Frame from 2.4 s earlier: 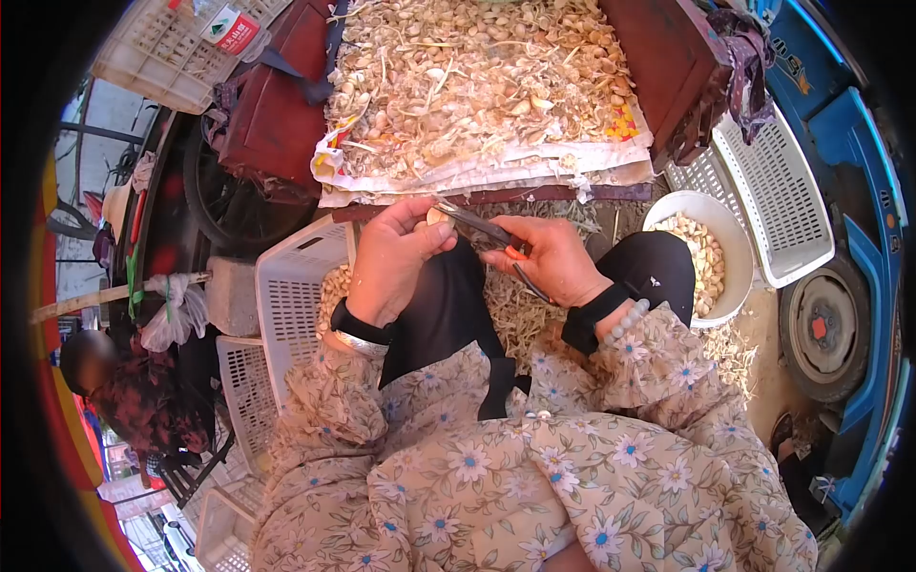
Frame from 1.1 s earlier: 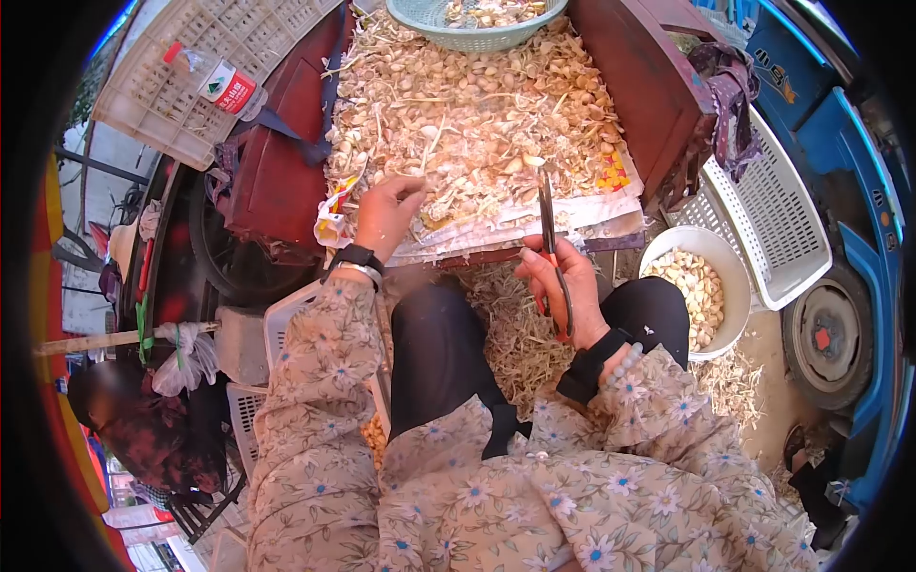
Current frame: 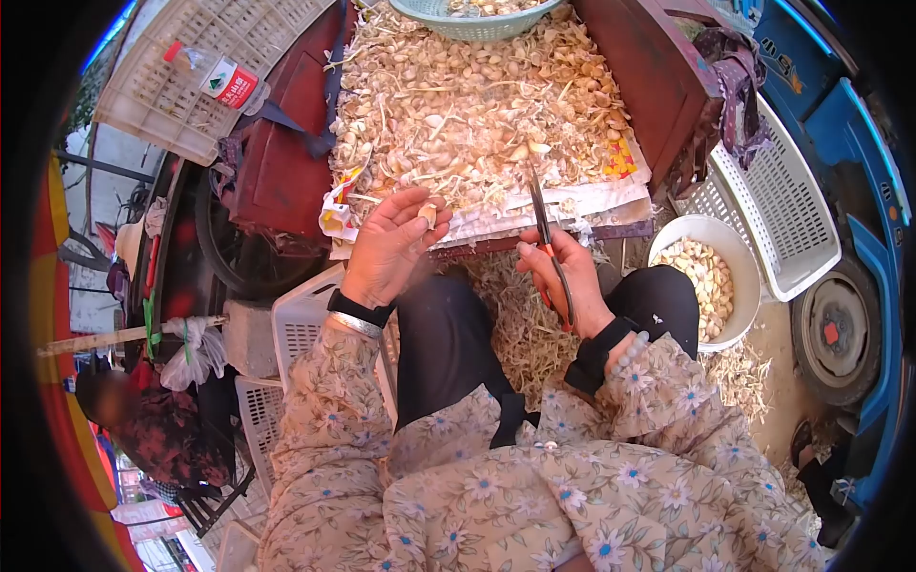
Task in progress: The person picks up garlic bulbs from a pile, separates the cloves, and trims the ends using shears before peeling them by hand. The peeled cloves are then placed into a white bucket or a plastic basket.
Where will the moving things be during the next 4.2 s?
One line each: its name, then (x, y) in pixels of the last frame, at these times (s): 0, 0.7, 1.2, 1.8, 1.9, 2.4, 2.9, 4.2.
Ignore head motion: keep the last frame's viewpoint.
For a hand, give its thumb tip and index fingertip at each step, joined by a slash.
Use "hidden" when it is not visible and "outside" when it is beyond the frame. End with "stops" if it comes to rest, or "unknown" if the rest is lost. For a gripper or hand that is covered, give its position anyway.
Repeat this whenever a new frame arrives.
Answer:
orange-handled shears: (547, 246) (545, 240) (543, 241) (530, 260) (537, 250) (532, 255) (532, 252) (521, 277)
garlic clove: hidden hidden hidden (444, 241) (423, 275) hidden hidden hidden
garlic clove: hidden hidden hidden hidden hidden hidden (406, 173) (462, 236)
left hand: (423, 220)/(425, 193) (414, 174)/(410, 168) (412, 167)/(410, 163) (436, 239)/(448, 227) (415, 269)/(424, 256) (386, 207)/(387, 200) (411, 180)/(408, 173) (471, 241)/(465, 223)
right hand: (521, 247)/(523, 243) (520, 245)/(522, 241) (517, 250)/(520, 245) (503, 271)/(507, 257) (509, 258)/(513, 248) (506, 266)/(510, 253) (506, 261)/(511, 248) (500, 291)/(505, 270)

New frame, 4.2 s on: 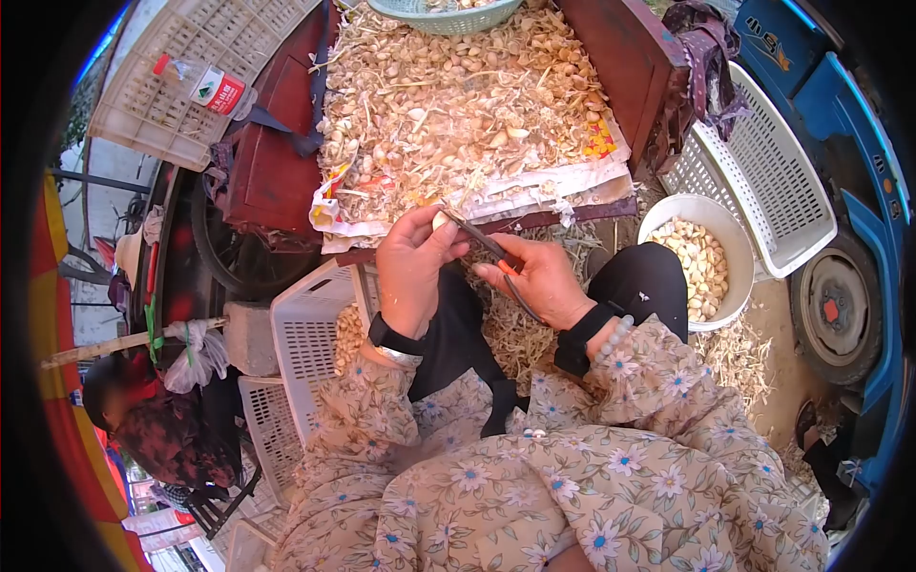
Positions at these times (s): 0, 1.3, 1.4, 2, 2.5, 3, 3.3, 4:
orange-handled shears: (501, 257) (519, 227) (519, 227) (522, 225) (510, 236) (516, 236) (529, 221) (519, 233)
garlic clove: hidden hidden hidden hidden (459, 188) (464, 210) (432, 188) (460, 198)
left hand: (448, 224)/(443, 208) (451, 166)/(449, 154) (450, 172)/(448, 154) (435, 161)/(436, 149) (449, 191)/(443, 176) (459, 214)/(457, 196) (428, 188)/(428, 173) (463, 214)/(469, 176)
right hand: (481, 272)/(486, 252) (497, 232)/(500, 223) (497, 232)/(499, 225) (499, 228)/(502, 221) (497, 252)/(507, 215) (493, 244)/(492, 235) (511, 222)/(509, 215) (511, 249)/(514, 214)

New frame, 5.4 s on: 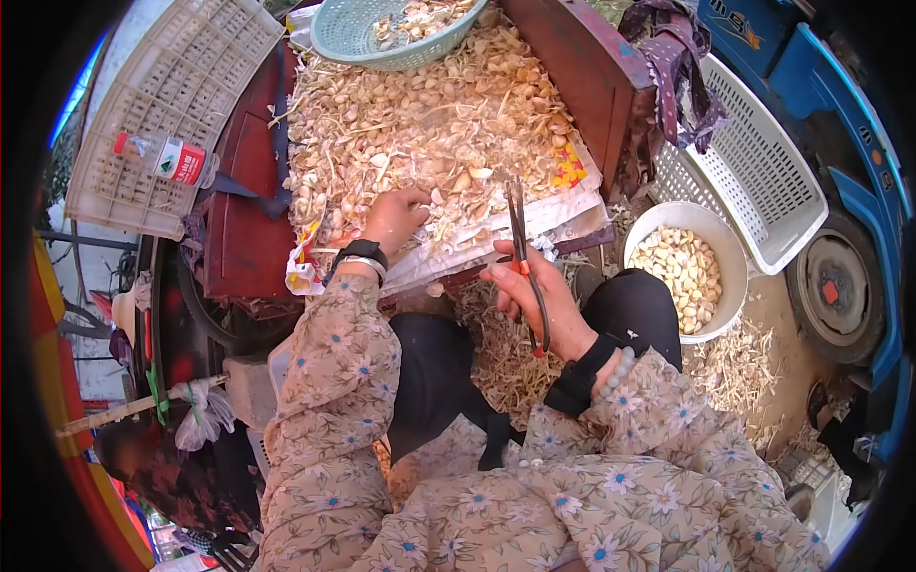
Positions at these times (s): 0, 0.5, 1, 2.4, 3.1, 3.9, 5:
orange-handled shears: (521, 262) (511, 267) (503, 295) (531, 262) (503, 281) (524, 268) (492, 290)
garlic clove: hidden hidden (478, 294) (422, 207) (433, 275) (424, 283) (429, 296)
left hand: (425, 209)/(427, 204) (406, 193)/(405, 193) (469, 287)/(471, 288) (428, 183)/(430, 185) (430, 242)/(442, 234) (422, 243)/(437, 248) (421, 257)/(430, 263)
right hand: (493, 267)/(497, 249) (479, 281)/(489, 255) (476, 308)/(487, 270) (504, 271)/(511, 252) (490, 297)/(501, 260) (498, 275)/(498, 274) (481, 314)/(492, 264)

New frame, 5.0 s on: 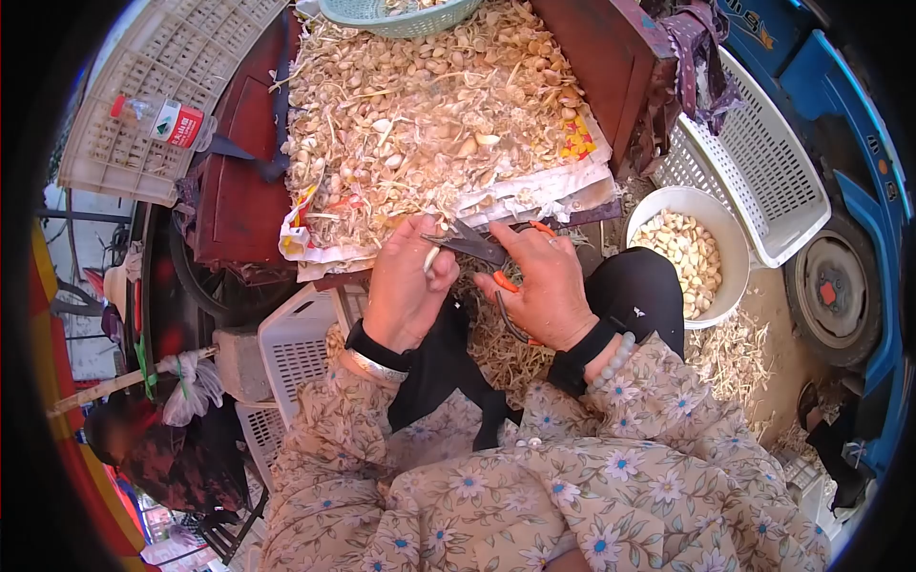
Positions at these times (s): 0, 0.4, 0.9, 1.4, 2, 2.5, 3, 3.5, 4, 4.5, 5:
orange-handled shears: (497, 256) (493, 268) (490, 277) (545, 239) (553, 228) (545, 230) (535, 232) (537, 233) (535, 232) (521, 240) (527, 245)
left hand: (424, 217)/(433, 224) (429, 223)/(438, 229) (416, 235)/(425, 239) (320, 355)/(319, 356) (440, 162)/(438, 149) (424, 168)/(426, 160) (452, 168)/(457, 162) (424, 191)/(425, 184) (449, 182)/(445, 174) (369, 183)/(365, 182) (289, 395)/(283, 389)
right hand: (484, 281)/(498, 229) (480, 292)/(490, 249) (476, 297)/(485, 255) (516, 239)/(512, 239) (523, 232)/(521, 229) (516, 233)/(516, 228) (506, 240)/(510, 234) (508, 240)/(511, 232) (507, 239)/(509, 234) (505, 233)/(508, 229) (520, 224)/(515, 218)

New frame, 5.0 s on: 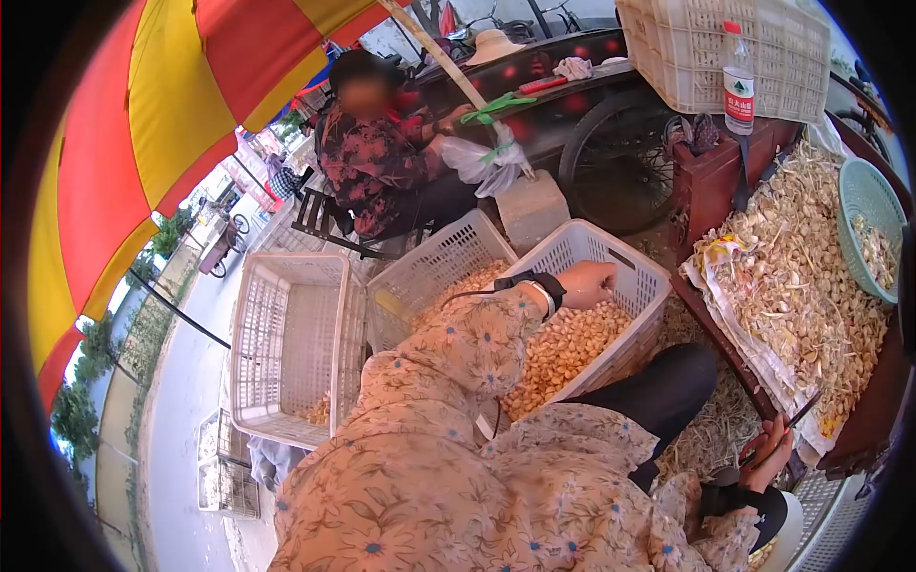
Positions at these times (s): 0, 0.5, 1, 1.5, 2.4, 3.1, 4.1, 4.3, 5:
orange-handled shears: (780, 433) (777, 424) (784, 434) (816, 416) (834, 377) stops
garlic clove: hidden hidden hidden hidden (799, 312) (804, 354) (801, 314) (801, 309) (807, 322)
left hand: (607, 294)/(608, 286) (731, 297)/(732, 293) (829, 373)/(840, 360) (787, 303)/(794, 291) (800, 309)/(803, 295) (806, 343)/(806, 331) (801, 314)/(804, 309) (800, 308)/(804, 304) (805, 321)/(805, 314)
right hand: (785, 421)/(783, 415) (782, 411)/(776, 404) (792, 415)/(790, 414) (819, 396)/(828, 400) (839, 371)/(850, 372) (814, 351)/(814, 347) (808, 339)/(816, 335) (802, 343)/(808, 339) (815, 342)/(819, 337)

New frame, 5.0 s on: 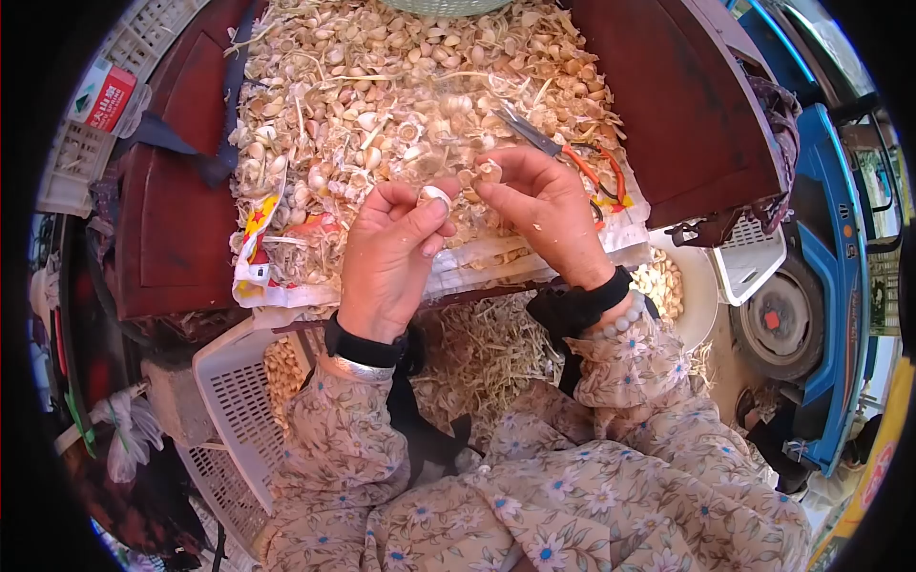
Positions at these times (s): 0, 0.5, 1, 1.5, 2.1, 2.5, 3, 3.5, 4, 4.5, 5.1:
garlic clove: (435, 196) (443, 203) hidden hidden (420, 179) hidden hidden hidden hidden hidden hidden
garlic clove: (488, 172) (485, 192) hidden hidden hidden hidden hidden hidden hidden hidden hidden
garlic clove: hidden hidden hidden (484, 188) (444, 162) (467, 235) (434, 214) hidden hidden hidden hidden
left hand: (431, 203)/(418, 191) (444, 203)/(451, 177) (381, 174)/(389, 157) (481, 200)/(490, 181) (461, 171)/(450, 159) (441, 198)/(484, 198) (449, 220)/(450, 200) (460, 219)/(465, 184) (456, 222)/(457, 207) (452, 226)/(456, 206) (452, 218)/(447, 206)
right hand: (482, 188)/(481, 164) (494, 202)/(466, 178) outside outside outside (478, 259)/(463, 212) (501, 186)/(508, 181) (503, 172)/(509, 162) (550, 167)/(521, 148) (476, 214)/(476, 202) (470, 211)/(481, 206)

